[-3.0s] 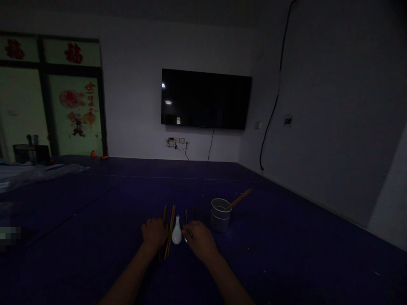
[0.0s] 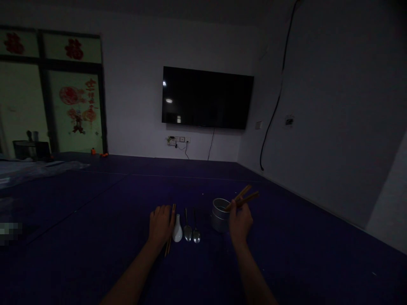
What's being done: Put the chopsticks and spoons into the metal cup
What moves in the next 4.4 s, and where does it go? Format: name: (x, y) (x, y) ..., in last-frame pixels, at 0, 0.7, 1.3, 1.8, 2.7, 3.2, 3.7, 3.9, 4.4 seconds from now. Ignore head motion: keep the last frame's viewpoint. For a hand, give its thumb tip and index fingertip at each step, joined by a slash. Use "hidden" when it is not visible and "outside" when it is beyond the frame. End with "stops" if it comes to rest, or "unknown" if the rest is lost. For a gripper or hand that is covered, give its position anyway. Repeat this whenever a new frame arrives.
wooden chopsticks: (238, 198) (232, 196) stops
left hand: (173, 212)/(172, 211) (173, 213)/(172, 211) (173, 213)/(171, 212) (169, 214)/(167, 217) (172, 222)/(168, 225) (173, 222)/(167, 224) (171, 222)/(168, 225) (171, 223)/(168, 225) (167, 221)/(165, 224)
right hand: (234, 201)/(237, 199) (238, 200)/(239, 194) (231, 198)/(228, 201) (245, 202)/(237, 201) (185, 233)/(182, 232) (184, 232)/(181, 227) stops

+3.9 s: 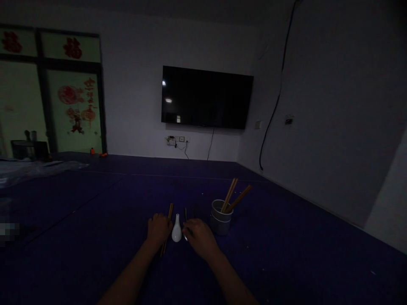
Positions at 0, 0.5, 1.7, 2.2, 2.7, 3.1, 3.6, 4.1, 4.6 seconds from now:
wooden chopsticks: (168, 229) (165, 226) (210, 207) (245, 200) (239, 199) (238, 201) (239, 199) (234, 196) (228, 195)
left hand: (170, 223)/(168, 225) (167, 220)/(164, 224) (187, 223)/(184, 224) (177, 213)/(176, 222) stops
right hand: (184, 231)/(180, 227) (184, 230)/(180, 227) (209, 206)/(204, 211) (241, 200)/(236, 204) (235, 202)/(232, 211) (233, 203)/(231, 209) (235, 204)/(240, 203) (233, 203)/(231, 208) (232, 201)/(224, 207)

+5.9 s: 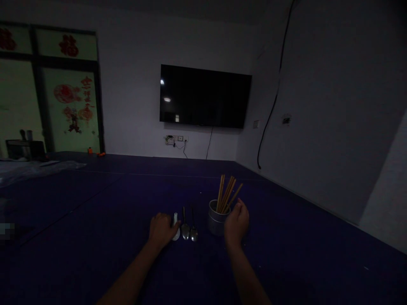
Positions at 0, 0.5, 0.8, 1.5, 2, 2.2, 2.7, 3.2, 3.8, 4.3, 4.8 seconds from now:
white ceramic spoon: (176, 229) (176, 228) (176, 226) (177, 211) (195, 214) (219, 202) (230, 207) (231, 209) (228, 211) (229, 208) (227, 207)
left hand: (179, 221)/(171, 226) (180, 223)/(172, 228) (179, 224)/(172, 228) (177, 215)/(173, 220) (190, 225)/(189, 215) (187, 222)/(186, 207) (185, 219)/(184, 209) stops
right hand: (240, 205)/(237, 199) (239, 205)/(239, 196) (203, 213)/(197, 205) (189, 215)/(185, 222) (203, 204)/(197, 204) (228, 200)/(222, 199) (233, 199)/(232, 201) (234, 202)/(231, 206) (232, 203)/(228, 206) (228, 204)/(227, 207) (228, 203)/(226, 205)

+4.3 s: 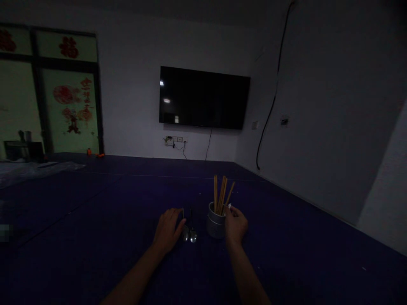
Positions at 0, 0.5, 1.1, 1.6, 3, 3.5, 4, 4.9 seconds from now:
metal spoon: (185, 230) (185, 230) (185, 230) (184, 228) (185, 224) (184, 219) (190, 208) (233, 205)
left hand: (184, 220)/(184, 212) (184, 220)/(184, 213) (188, 231)/(187, 225) (191, 239)/(188, 225) (185, 235)/(187, 228) (183, 233)/(188, 230) (179, 221)/(187, 207) (183, 223)/(187, 208)
right hand: (227, 205)/(226, 208) (227, 204)/(225, 206) (224, 204)/(225, 205) (231, 201)/(238, 200) (193, 232)/(190, 231) (193, 231)/(189, 230) (194, 211)/(191, 206) (235, 200)/(232, 208)

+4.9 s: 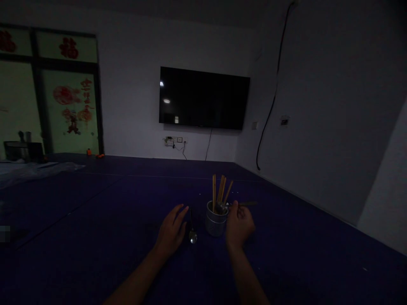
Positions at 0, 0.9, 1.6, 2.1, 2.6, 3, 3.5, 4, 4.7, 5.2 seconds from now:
metal spoon: (193, 231) (193, 231) (193, 231) (192, 227) (192, 225) (190, 220) (183, 218) (201, 214) (228, 208) (230, 208)
left hand: (183, 223)/(187, 208) (184, 226)/(190, 212) (190, 236)/(192, 231) (182, 227)/(183, 228) (183, 227)/(184, 229) (185, 223)/(184, 229) (184, 221)/(187, 222) (183, 226)/(190, 221) (184, 223)/(186, 208) (185, 223)/(187, 209)
right hand: (235, 201)/(232, 208) (227, 204)/(229, 206) (231, 202)/(241, 201) (192, 231)/(194, 233) (193, 231)/(194, 234) (191, 229)/(190, 233) (187, 226)/(182, 228) (182, 228)/(175, 222) (235, 202)/(227, 207) (229, 203)/(224, 206)

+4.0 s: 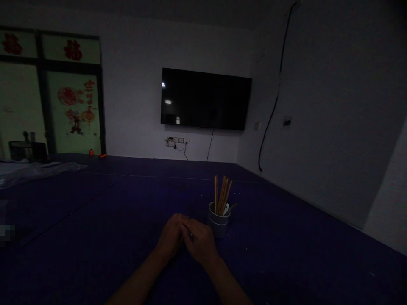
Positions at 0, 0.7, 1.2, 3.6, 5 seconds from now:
white ceramic spoon: (226, 208) (226, 208) (226, 208) (251, 207) (254, 208)
metal spoon: (203, 215) (230, 210) (232, 210) hidden hidden
metal cup: (219, 219) (219, 219) (219, 219) (243, 216) (245, 218)
left hand: (185, 227)/(191, 223) (186, 224)/(187, 209) (186, 224)/(188, 210) (186, 225)/(190, 214) (188, 237)/(198, 216)
right hand: (183, 229)/(176, 223) (237, 204)/(229, 208) (231, 204)/(226, 207) (232, 210)/(253, 210) unknown

